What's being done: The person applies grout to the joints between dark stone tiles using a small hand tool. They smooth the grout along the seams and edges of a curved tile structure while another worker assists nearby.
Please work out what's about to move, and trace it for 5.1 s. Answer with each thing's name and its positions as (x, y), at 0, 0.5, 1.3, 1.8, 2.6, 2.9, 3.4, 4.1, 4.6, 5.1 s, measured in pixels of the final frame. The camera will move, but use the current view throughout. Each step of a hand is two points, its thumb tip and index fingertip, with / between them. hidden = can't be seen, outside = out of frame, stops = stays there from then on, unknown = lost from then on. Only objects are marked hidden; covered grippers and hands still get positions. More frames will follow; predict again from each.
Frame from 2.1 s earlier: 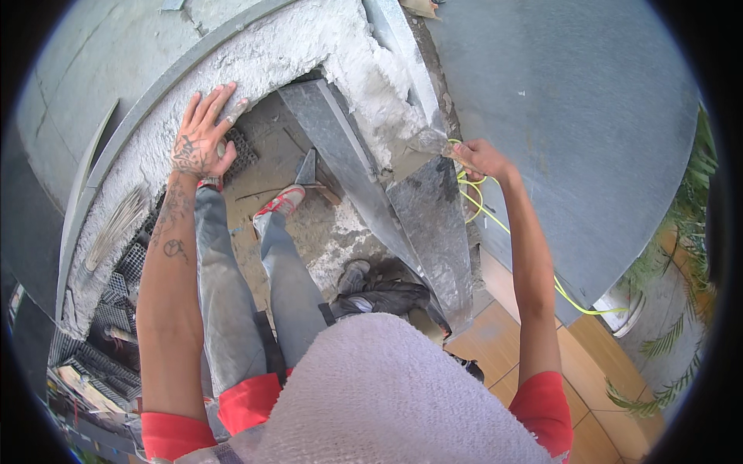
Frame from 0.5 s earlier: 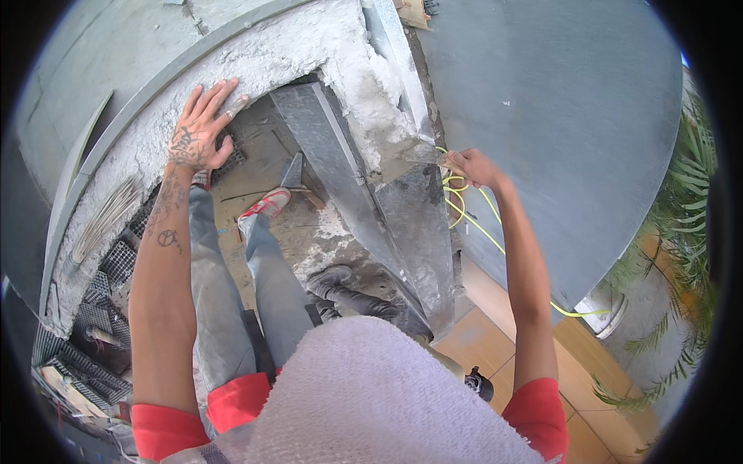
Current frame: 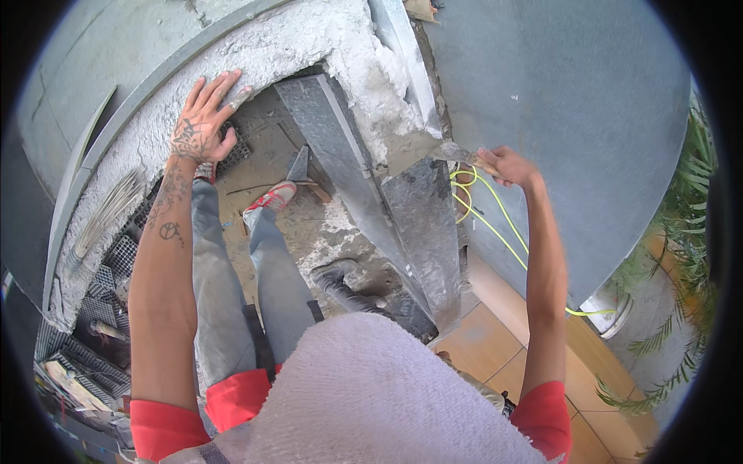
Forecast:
putty knife with wooden handle: (471, 158) (438, 156) (429, 162) (428, 157) (444, 155) (434, 154) (451, 155) (463, 153) (429, 167) (440, 166)
right hand: (474, 147)/(485, 170) (442, 153)/(450, 168) (434, 162)/(446, 173) (433, 159)/(448, 177) (446, 151)/(468, 179) (439, 148)/(454, 170) (456, 147)/(473, 169) (468, 154)/(482, 170) (424, 173)/(421, 172) (441, 172)/(438, 173)

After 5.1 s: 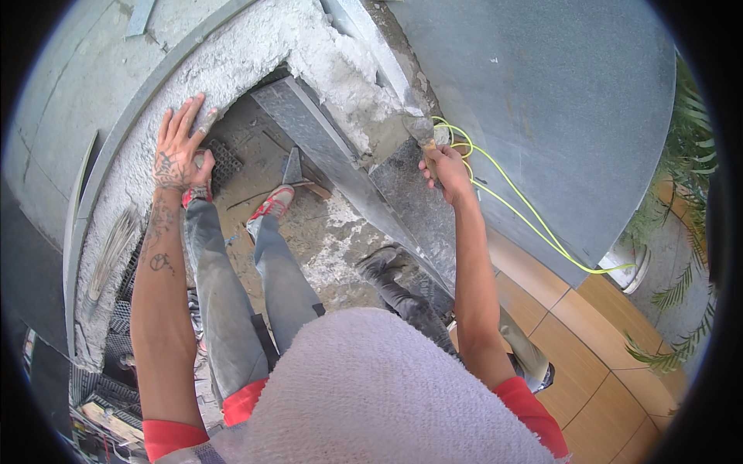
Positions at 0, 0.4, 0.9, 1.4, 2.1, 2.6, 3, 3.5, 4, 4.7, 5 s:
putty knife with wooden handle: (427, 145) (457, 143) (412, 142) (412, 141) (381, 172) (361, 189) (397, 169) (407, 177) (403, 152) stops
right hand: (429, 151)/(427, 152) (459, 148)/(450, 151) (411, 148)/(403, 149) (409, 148)/(405, 149) (370, 175)/(369, 176) (351, 199)/(348, 199) (403, 161)/(409, 177) (415, 173)/(431, 190) (406, 147)/(429, 148) (409, 146)/(437, 156) (409, 150)/(426, 152)

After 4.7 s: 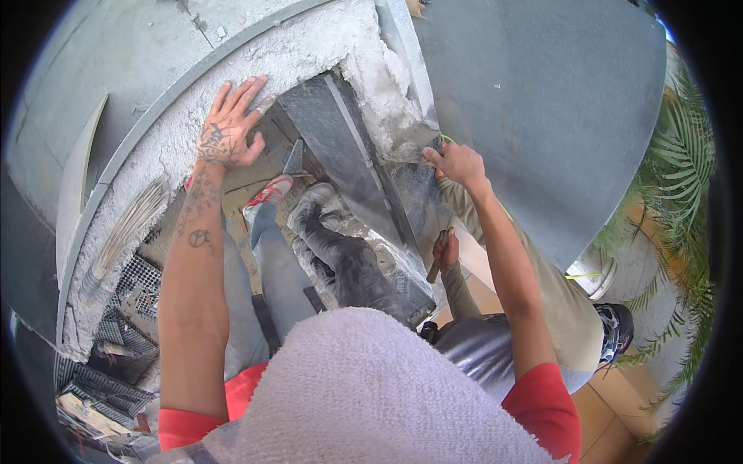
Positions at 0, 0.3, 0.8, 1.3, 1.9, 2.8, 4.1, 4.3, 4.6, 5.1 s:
putty knife with wooden handle: (421, 155) (418, 159) (433, 162) (419, 159) (426, 153) (395, 174) (394, 170) (386, 176) (383, 181) (380, 180)
right hand: (427, 154)/(446, 165) (423, 157)/(434, 160) (438, 165)/(451, 171) (424, 155)/(444, 169) (425, 153)/(417, 156) (390, 173)/(387, 176) (390, 167)/(386, 170) (379, 173)/(373, 176) (377, 182)/(371, 182) (374, 181)/(367, 181)

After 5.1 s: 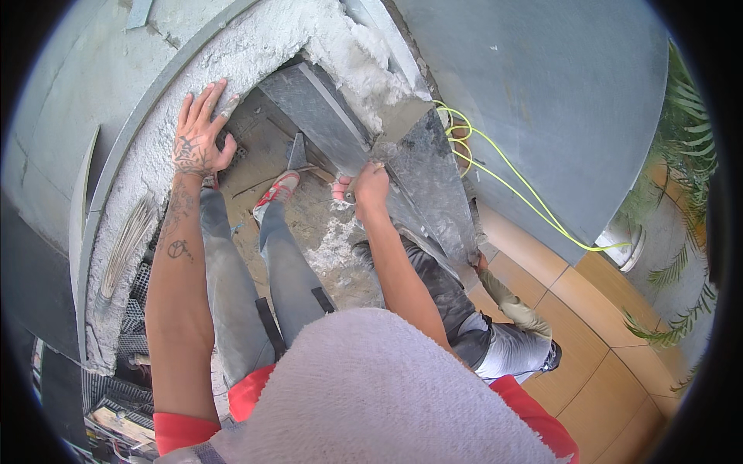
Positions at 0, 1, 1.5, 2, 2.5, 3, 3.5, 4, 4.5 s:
putty knife with wooden handle: (376, 164) (380, 162) (410, 123) (370, 152) (386, 145) (392, 153) (395, 156) (369, 198) (379, 158)
right hand: (369, 165)/(362, 166) (373, 168)/(367, 171) (408, 124)/(397, 131) (364, 153)/(361, 162) (384, 149)/(379, 157) (391, 161)/(385, 165) (402, 161)/(406, 174) (369, 206)/(374, 199) (375, 160)/(383, 157)

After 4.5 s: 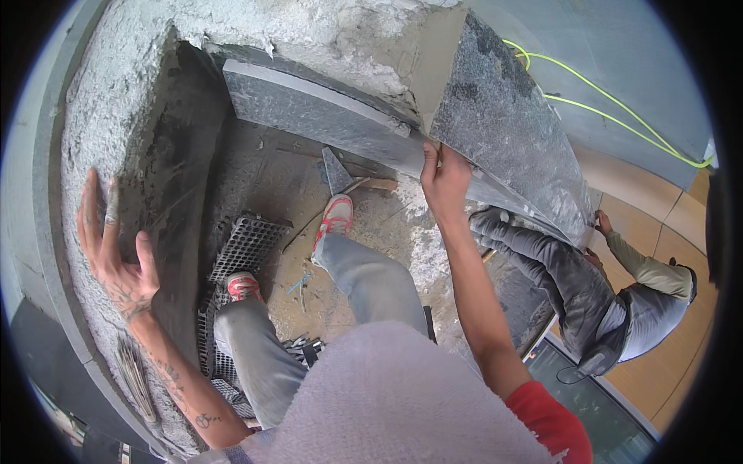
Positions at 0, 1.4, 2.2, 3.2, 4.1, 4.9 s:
putty knife with wooden handle: (431, 142) (396, 122) (430, 137) (472, 157) (460, 157) (432, 125)
left hand: (142, 225)/(117, 182) (320, 201)/(304, 196) (314, 195)/(306, 178) (306, 172)/(300, 150) (293, 172)/(294, 152) (299, 178)/(297, 157)
right hand: (425, 148)/(436, 138) (394, 138)/(404, 124) (427, 145)/(415, 144) (487, 191)/(502, 179) (458, 179)/(482, 182) (425, 133)/(419, 124)

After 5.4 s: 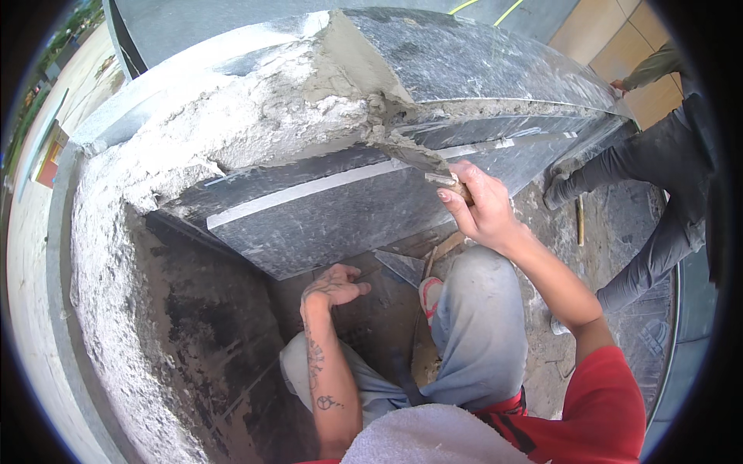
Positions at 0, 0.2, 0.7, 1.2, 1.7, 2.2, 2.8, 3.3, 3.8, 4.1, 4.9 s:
putty knife with wooden handle: (437, 173) (419, 146) (477, 142) (415, 138) (423, 153) (450, 139) (442, 143) (454, 129) (474, 183) (443, 154) (465, 149)
right hand: (439, 192)/(441, 171) (418, 164)/(424, 144) (475, 155)/(479, 152) (415, 161)/(421, 140) (424, 167)/(425, 147) (451, 146)/(448, 148) (443, 153)/(449, 141) (457, 136)/(447, 137) (473, 194)/(469, 189) (449, 169)/(444, 162) (467, 162)/(458, 161)

